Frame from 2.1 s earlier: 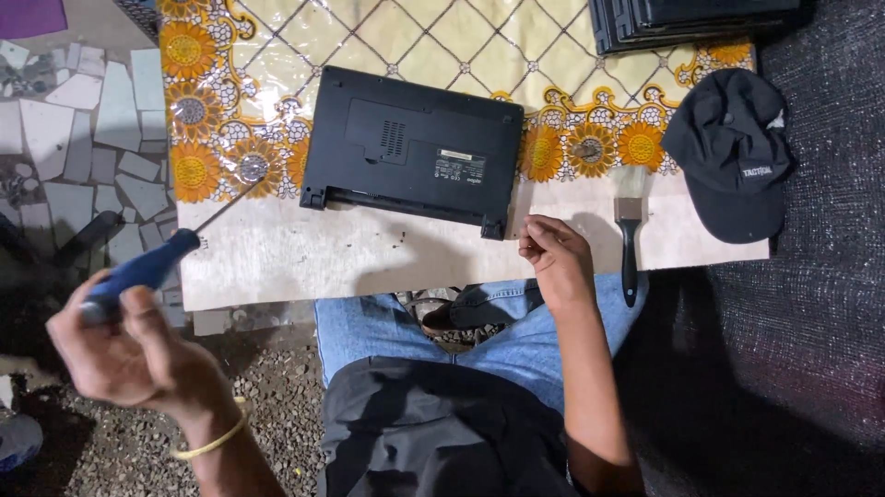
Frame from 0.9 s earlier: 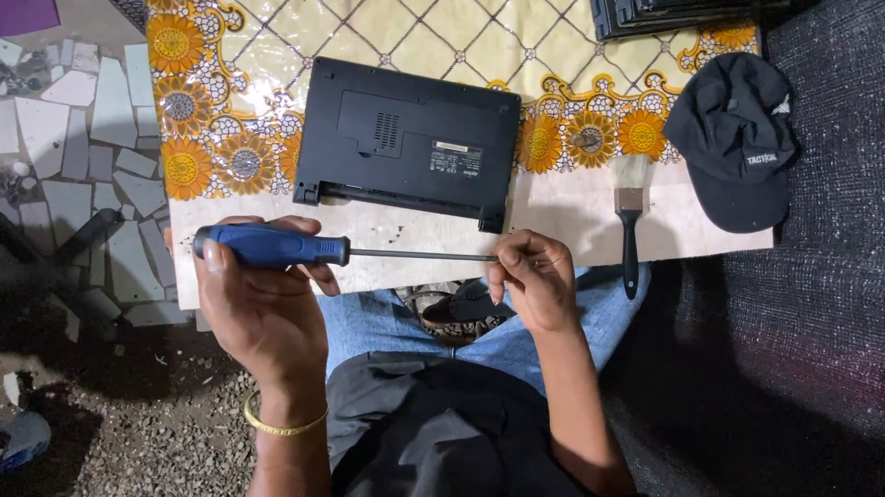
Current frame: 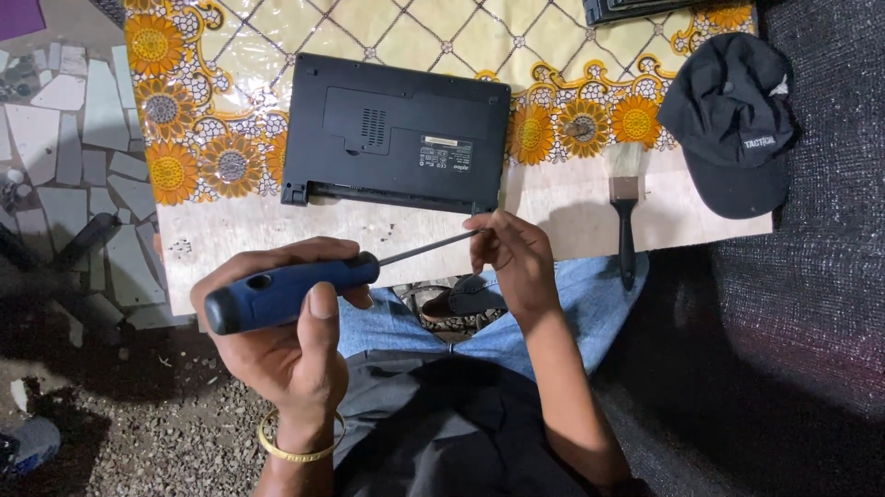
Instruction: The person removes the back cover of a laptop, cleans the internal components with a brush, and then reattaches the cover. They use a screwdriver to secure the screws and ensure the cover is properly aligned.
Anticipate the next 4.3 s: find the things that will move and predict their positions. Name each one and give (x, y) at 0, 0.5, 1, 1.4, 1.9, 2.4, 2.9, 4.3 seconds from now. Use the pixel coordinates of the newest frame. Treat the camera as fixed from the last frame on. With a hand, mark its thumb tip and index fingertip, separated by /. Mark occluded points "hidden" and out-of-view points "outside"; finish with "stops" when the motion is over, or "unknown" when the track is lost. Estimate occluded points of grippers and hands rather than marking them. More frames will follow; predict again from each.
blue-handled screwdriver: (332, 276) (443, 218) (466, 193) (470, 198) (496, 206) (491, 206) (496, 206) (555, 186)
left hand: (321, 288)/(272, 264) (468, 233)/(436, 186) (490, 207)/(464, 165) (500, 213)/(473, 167) (526, 220)/(507, 178) (518, 222)/(501, 179) (525, 222)/(506, 179) (556, 204)/(555, 172)
right hand: (497, 219)/(469, 228) (490, 183)/(508, 167) (490, 182)/(504, 169) (490, 183)/(504, 170) (492, 182)/(506, 170) (493, 182)/(506, 170) (493, 182)/(506, 170) (555, 214)/(559, 159)

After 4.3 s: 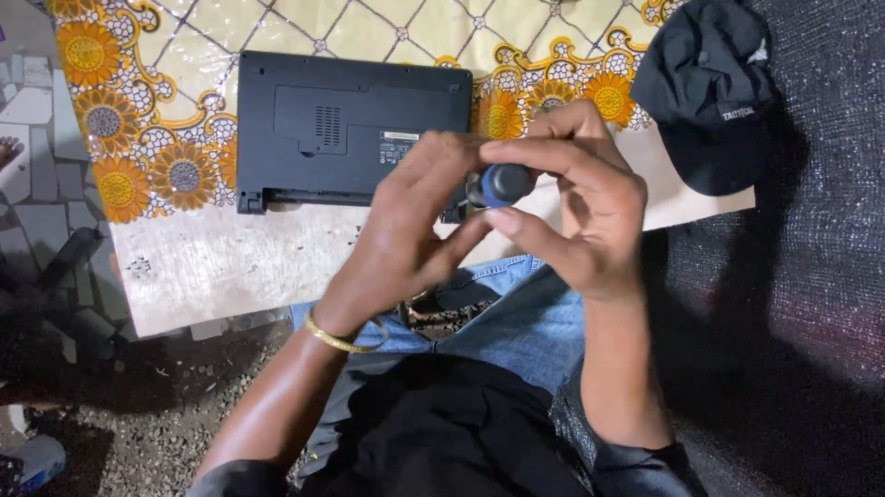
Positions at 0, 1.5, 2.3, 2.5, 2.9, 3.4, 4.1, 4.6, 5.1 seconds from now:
blue-handled screwdriver: (498, 185) (507, 177) (497, 201) (499, 191) (496, 180) (112, 172) (229, 293) (246, 275) (238, 287)
tiny black screw: hidden hidden hidden hidden hidden hidden (357, 231) (374, 225) (396, 231)
left hand: (500, 204)/(498, 169) (495, 205)/(498, 168) (493, 224)/(509, 137) (496, 229)/(492, 183) (504, 210)/(511, 157) (24, 163)/(24, 143) (193, 308)/(179, 303) (208, 288)/(201, 279) (191, 304)/(187, 289)
right hand: (500, 215)/(500, 155) (523, 205)/(507, 155) (467, 222)/(502, 164) (503, 211)/(499, 168) (472, 197)/(510, 148) (588, 195)/(581, 182) (384, 232)/(385, 232) (371, 240)/(378, 216) (392, 221)/(383, 242)

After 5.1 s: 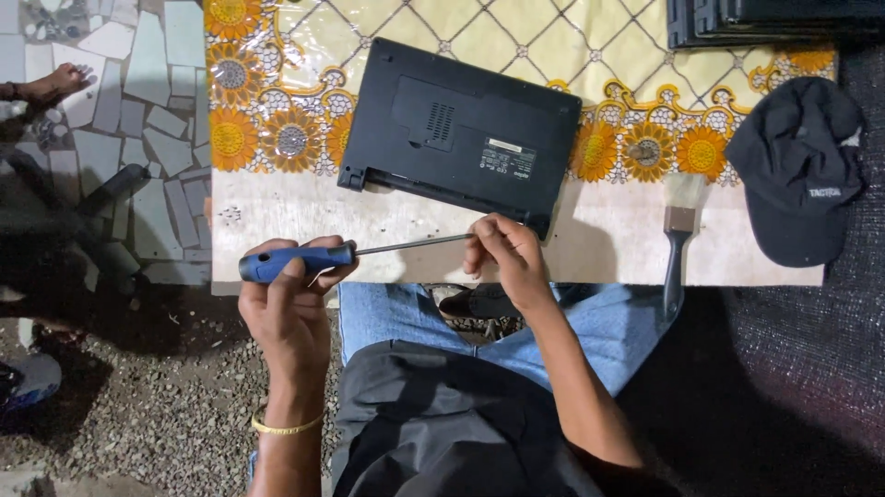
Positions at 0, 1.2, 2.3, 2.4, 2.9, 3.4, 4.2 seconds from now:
blue-handled screwdriver: (336, 255) (359, 253) (326, 245) (325, 244) (297, 263) (270, 272) (292, 264)
black laptop: (460, 133) (460, 133) (463, 137) (463, 136) (452, 147) (531, 147) (487, 123)
tiny black screw: (474, 235) (488, 228) (489, 222) (491, 222) (460, 228) (432, 225) (406, 218)
left hand: (295, 262)/(290, 247) (334, 270)/(310, 240) (267, 263)/(263, 232) (272, 259)/(271, 230) (243, 283)/(246, 253) (215, 293)/(217, 262) (268, 276)/(236, 260)
right hand: (479, 225)/(464, 243) (499, 216)/(485, 246) (521, 138)/(586, 96) (525, 133)/(575, 96) (533, 159)/(593, 139) (616, 191)/(609, 172) (453, 199)/(447, 215)

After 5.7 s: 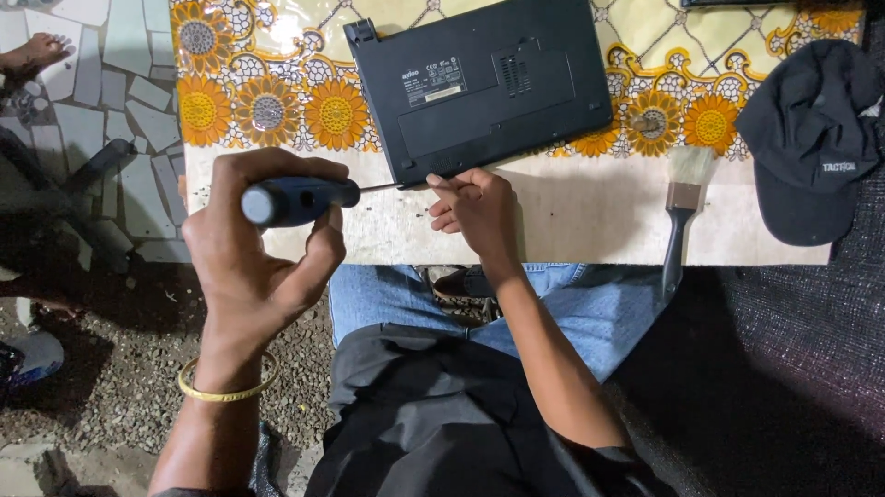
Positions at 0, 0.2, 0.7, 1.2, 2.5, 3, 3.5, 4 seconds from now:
blue-handled screwdriver: (315, 196) (313, 196) (324, 191) (344, 175) (305, 160) (289, 134) (298, 132) (309, 155)
tiny black screw: (398, 184) (399, 182) (400, 183) hidden (416, 183) (420, 179) (424, 178) (411, 167)
left hand: (331, 208)/(303, 167) (327, 209)/(298, 168) (343, 209)/(320, 167) (365, 200)/(350, 152) (324, 158)/(286, 124) (300, 121)/(258, 102) (311, 120)/(266, 95) (338, 149)/(286, 120)
right hand: (428, 178)/(435, 195) (429, 179)/(435, 194) (431, 179)/(434, 192) (427, 186)/(427, 193) (415, 191)/(412, 185) (420, 190)/(419, 183) stops

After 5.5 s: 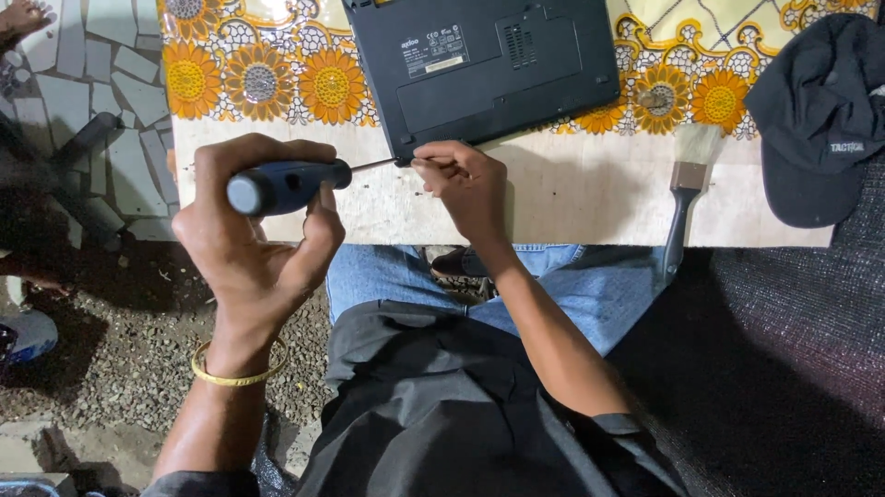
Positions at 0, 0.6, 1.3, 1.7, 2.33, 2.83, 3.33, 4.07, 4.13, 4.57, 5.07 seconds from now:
blue-handled screwdriver: (307, 182) (310, 178) (361, 158) (377, 123) (346, 135) (361, 126) (355, 121) (374, 127) (373, 119) (332, 158) (402, 126)
left hand: (323, 181)/(282, 150) (327, 180)/(287, 149) (380, 195)/(385, 139) (372, 166)/(369, 91) (367, 169)/(358, 99) (355, 167)/(356, 80) (357, 158)/(348, 107) (376, 160)/(391, 94) (372, 152)/(388, 89) (394, 167)/(355, 104) (400, 155)/(403, 93)
right hand: (416, 165)/(414, 154) (400, 163)/(401, 156) (396, 185)/(379, 79) (321, 153)/(324, 82) (339, 165)/(321, 108) (334, 161)/(351, 106) (310, 150)/(338, 109) (360, 201)/(370, 141) (333, 257)/(338, 200) unknown

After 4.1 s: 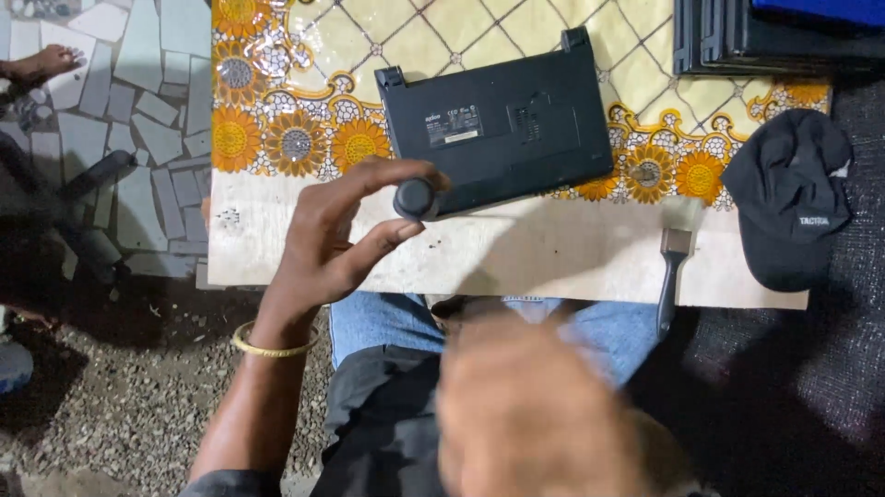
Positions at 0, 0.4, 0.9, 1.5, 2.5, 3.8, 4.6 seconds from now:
blue-handled screwdriver: (416, 199) (375, 227) (438, 204) (444, 209) (211, 252) (408, 264) (416, 281)
left hand: (414, 226)/(429, 175) (427, 236)/(398, 183) (435, 228)/(440, 177) (440, 231)/(441, 149) (151, 261)/(151, 255) (357, 258)/(330, 251) (369, 276)/(341, 266)

